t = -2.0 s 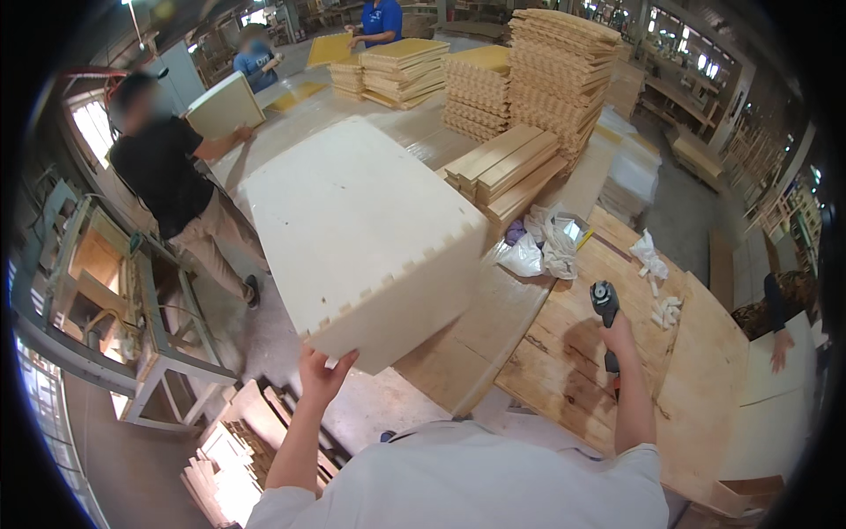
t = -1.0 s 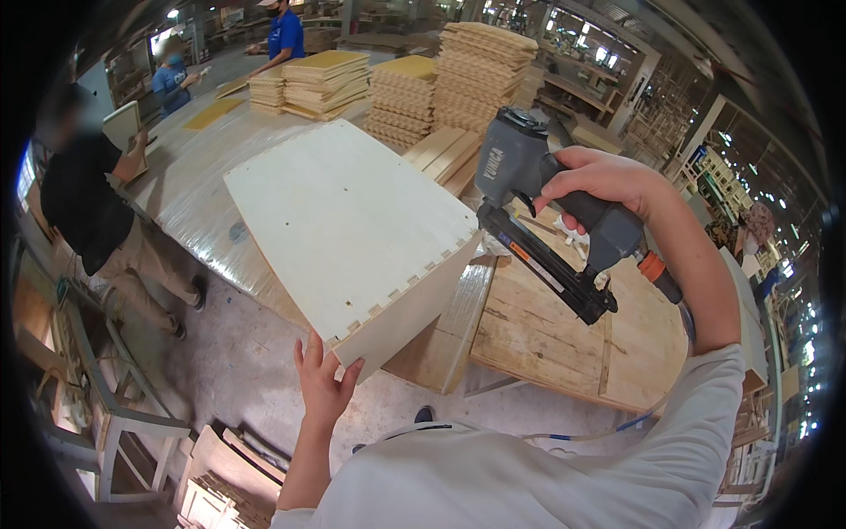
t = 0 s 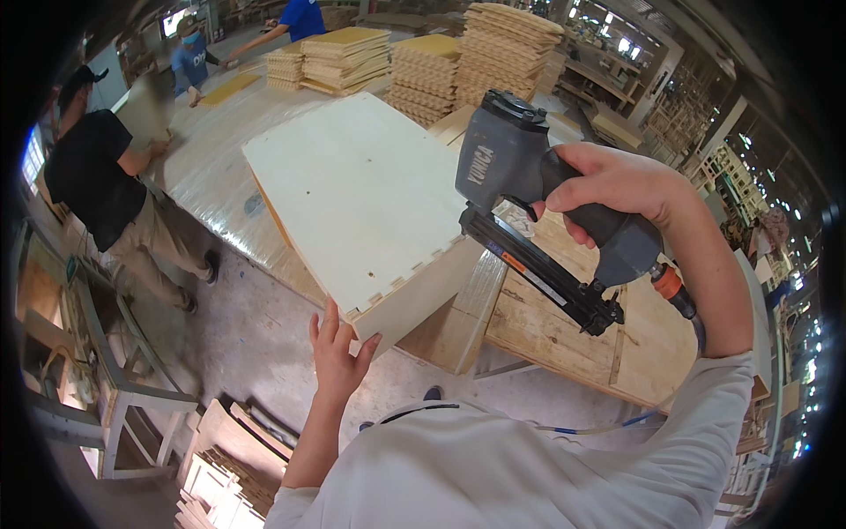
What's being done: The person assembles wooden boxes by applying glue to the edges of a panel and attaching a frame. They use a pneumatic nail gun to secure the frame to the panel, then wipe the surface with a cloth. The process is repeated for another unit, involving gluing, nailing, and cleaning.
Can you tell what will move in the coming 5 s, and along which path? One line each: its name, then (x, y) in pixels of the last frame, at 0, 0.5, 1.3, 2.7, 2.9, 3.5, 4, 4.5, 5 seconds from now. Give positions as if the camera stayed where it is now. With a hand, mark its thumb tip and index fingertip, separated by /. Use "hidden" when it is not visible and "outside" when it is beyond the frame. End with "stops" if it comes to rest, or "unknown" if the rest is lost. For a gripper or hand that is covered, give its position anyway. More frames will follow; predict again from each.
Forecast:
pale wooden box with finger joints: (366, 218) (356, 219) (330, 228) (296, 220) (302, 218) (388, 212) (382, 213) (377, 214) (372, 216)
gray pneumatic nail gun: (549, 205) (518, 217) (445, 253) (469, 143) (533, 135) (584, 200) (578, 202) (553, 201) (531, 207)
left hand: (373, 339)/(359, 334) (376, 337)/(356, 342) (376, 339)/(354, 344) (257, 330)/(252, 341) (361, 327)/(349, 335) (416, 344)/(411, 344) (345, 328)/(323, 313) (346, 316)/(333, 313) (348, 315)/(335, 314)
right hand: (553, 207)/(545, 198) (525, 221)/(521, 219) (468, 285)/(460, 263) (456, 146)/(463, 131) (535, 127)/(533, 115) (583, 183)/(577, 178) (573, 185)/(568, 180) (556, 191)/(550, 187) (525, 202)/(530, 200)

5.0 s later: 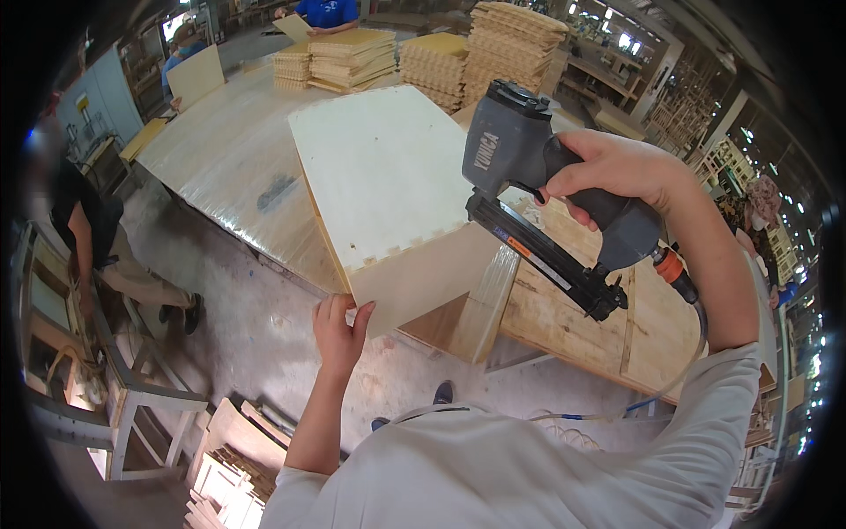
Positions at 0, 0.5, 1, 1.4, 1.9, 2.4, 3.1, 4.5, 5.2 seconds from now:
pale wooden box with finger joints: (394, 208) (383, 212) (360, 215) (353, 214) (408, 202) (458, 150) (338, 136) (412, 199) (400, 204)
gray pneumatic nail gun: (553, 193) (513, 197) (452, 205) (447, 212) (605, 266) (578, 302) (584, 303) (626, 208) (585, 179)
left hand: (370, 305)/(357, 304) (375, 304)/(362, 303) (375, 309)/(363, 307) (382, 311)/(369, 303) (391, 312)/(391, 305) (390, 205)/(357, 185) (283, 200)/(270, 184) (319, 182)/(338, 188) (323, 177)/(340, 180)
right hand: (548, 188)/(550, 187) (512, 198)/(516, 195) (457, 216)/(452, 206) (455, 231)/(459, 216) (607, 261)/(607, 251) (576, 294)/(578, 291) (583, 301)/(585, 289) (635, 199)/(624, 186) (583, 168)/(582, 171)

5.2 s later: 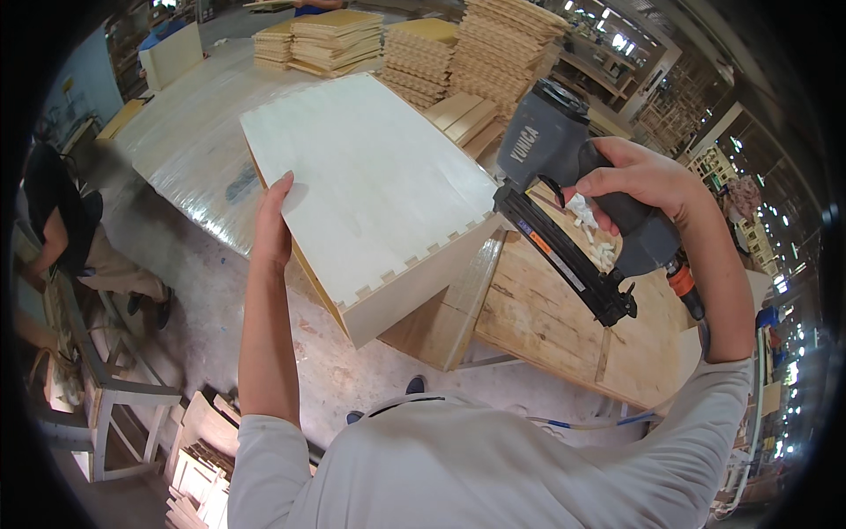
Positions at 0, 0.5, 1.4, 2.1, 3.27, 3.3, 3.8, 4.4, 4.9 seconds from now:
pale wooden box with finger joints: (370, 208) (366, 210) (340, 220) (322, 226) (335, 173) (332, 169) (343, 172) (343, 205) (370, 213)
gray pneumatic nail gun: (582, 198) (556, 202) (510, 247) (447, 269) (556, 299) (554, 298) (555, 298) (584, 283) (592, 217)
left hand: (288, 174)/(307, 176) (289, 171)/(309, 173) (291, 166)/(308, 168) (298, 164)/(317, 167) (279, 213)/(272, 197) (288, 196)/(280, 185) (478, 298)/(480, 286) (280, 298)/(270, 298) (323, 330)/(315, 318)
right hand: (582, 186)/(579, 187) (569, 201)/(556, 195) (530, 268)/(525, 250) (459, 305)/(467, 276) (552, 298)/(552, 290) (551, 297)/(551, 290) (553, 296)/(556, 288) (587, 282)/(586, 264) (592, 201)/(588, 193)

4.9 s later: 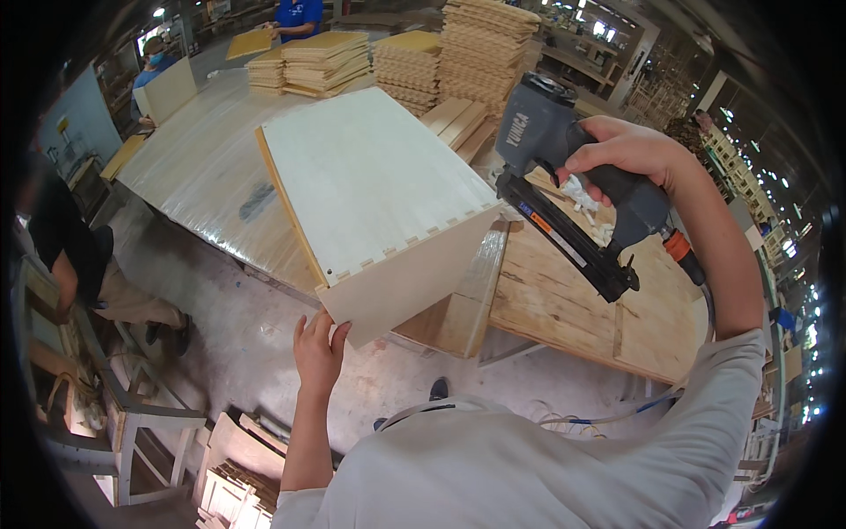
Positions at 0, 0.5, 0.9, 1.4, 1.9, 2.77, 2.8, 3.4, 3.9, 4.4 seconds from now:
gray pneumatic nail gun: (575, 183) (569, 182) (522, 189) (507, 186) (548, 209) (538, 317) (537, 317) (521, 316) (506, 324) (562, 300)
left hand: (345, 325)/(337, 315) (346, 327)/(338, 309) (347, 325)/(337, 308) (351, 324)/(337, 305) (376, 361)/(361, 353) (497, 368)/(486, 362) (496, 367)/(485, 361) (481, 393)/(473, 382) (466, 390)/(459, 383) (391, 353)/(367, 339)
right hand: (572, 167)/(570, 163) (565, 172)/(563, 167) (520, 182)/(519, 183) (498, 187)/(505, 184) (580, 192)/(564, 181) (560, 314)/(551, 317) (558, 313)/(549, 316) (541, 298)/(533, 305) (525, 301)/(517, 309) (585, 297)/(575, 286)

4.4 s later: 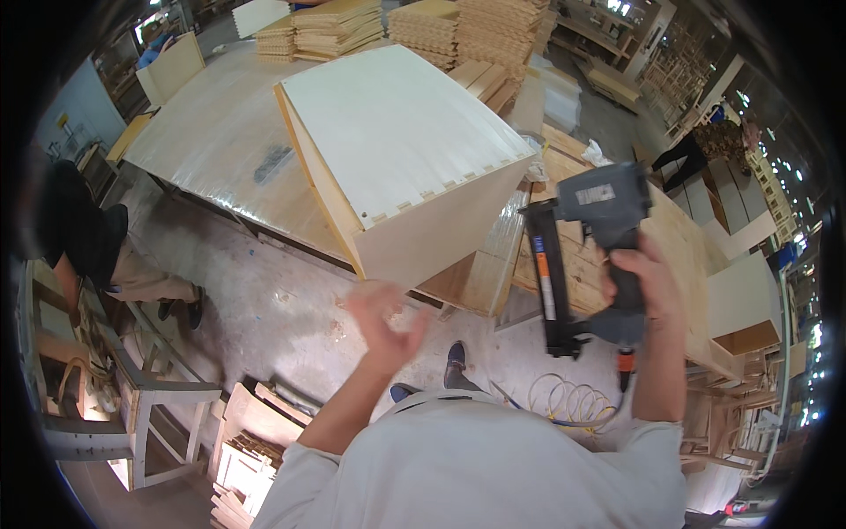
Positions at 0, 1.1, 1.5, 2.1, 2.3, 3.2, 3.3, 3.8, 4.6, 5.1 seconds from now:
pale wooden box with finger joints: (403, 161) (380, 169) (408, 160) (399, 161) (399, 161) (354, 156) (350, 155) (384, 189) (396, 183) (394, 185)
gray pneumatic nail gun: (592, 254) (506, 164) (614, 217) (581, 240) stops
white plastic glue bag: (506, 166) (506, 166) (506, 166) (506, 166) (506, 166) (506, 166) (506, 166) (506, 162) (585, 139) (462, 154)
left hand: (422, 306)/(399, 290) (380, 270)/(363, 267) (380, 273)/(369, 265) (307, 261)/(315, 263) (289, 206)/(294, 212) (219, 204)/(221, 215) (212, 226)/(214, 248) (272, 209)/(260, 234) (301, 265)/(309, 265) (399, 296)/(335, 251)
right hand: (619, 249)/(607, 239) (508, 138)/(510, 140) (617, 203)/(614, 204) (568, 247)/(575, 225) (531, 258)/(535, 239) (476, 142)/(466, 146) (460, 141)/(448, 152) (504, 176)/(504, 182) (603, 142)/(586, 131) (479, 135)/(469, 122)

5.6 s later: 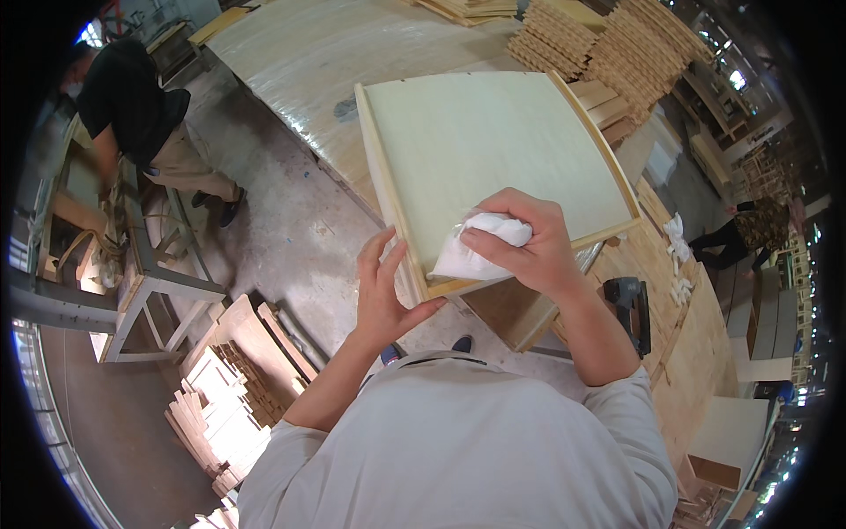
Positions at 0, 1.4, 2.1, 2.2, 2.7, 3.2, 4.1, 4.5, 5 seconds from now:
pale wooden box with finger joints: (489, 175) (487, 190) (466, 173) stops
white plastic glue bag: (478, 247) (648, 198) (588, 233) (592, 218) (595, 219) (595, 219) hidden hidden hidden
flat wooden slat: hidden hidden (598, 102) (598, 102) (611, 103) (591, 95) (524, 172) (513, 202) (525, 219)
left hand: (442, 300)/(407, 240) (430, 302)/(360, 244) (314, 170)/(318, 142) (366, 132)/(367, 109) (580, 137)/(575, 126) (570, 123)/(556, 119) (472, 200)/(452, 160) (513, 218)/(504, 191) (505, 252)/(507, 210)
right hand: (473, 236)/(477, 224) (637, 195)/(641, 182) (596, 231)/(589, 216) (600, 221)/(589, 201) (588, 259)/(575, 250) (606, 290)/(593, 282) (591, 189)/(584, 163) (580, 207)/(568, 185) (577, 234)/(568, 208)

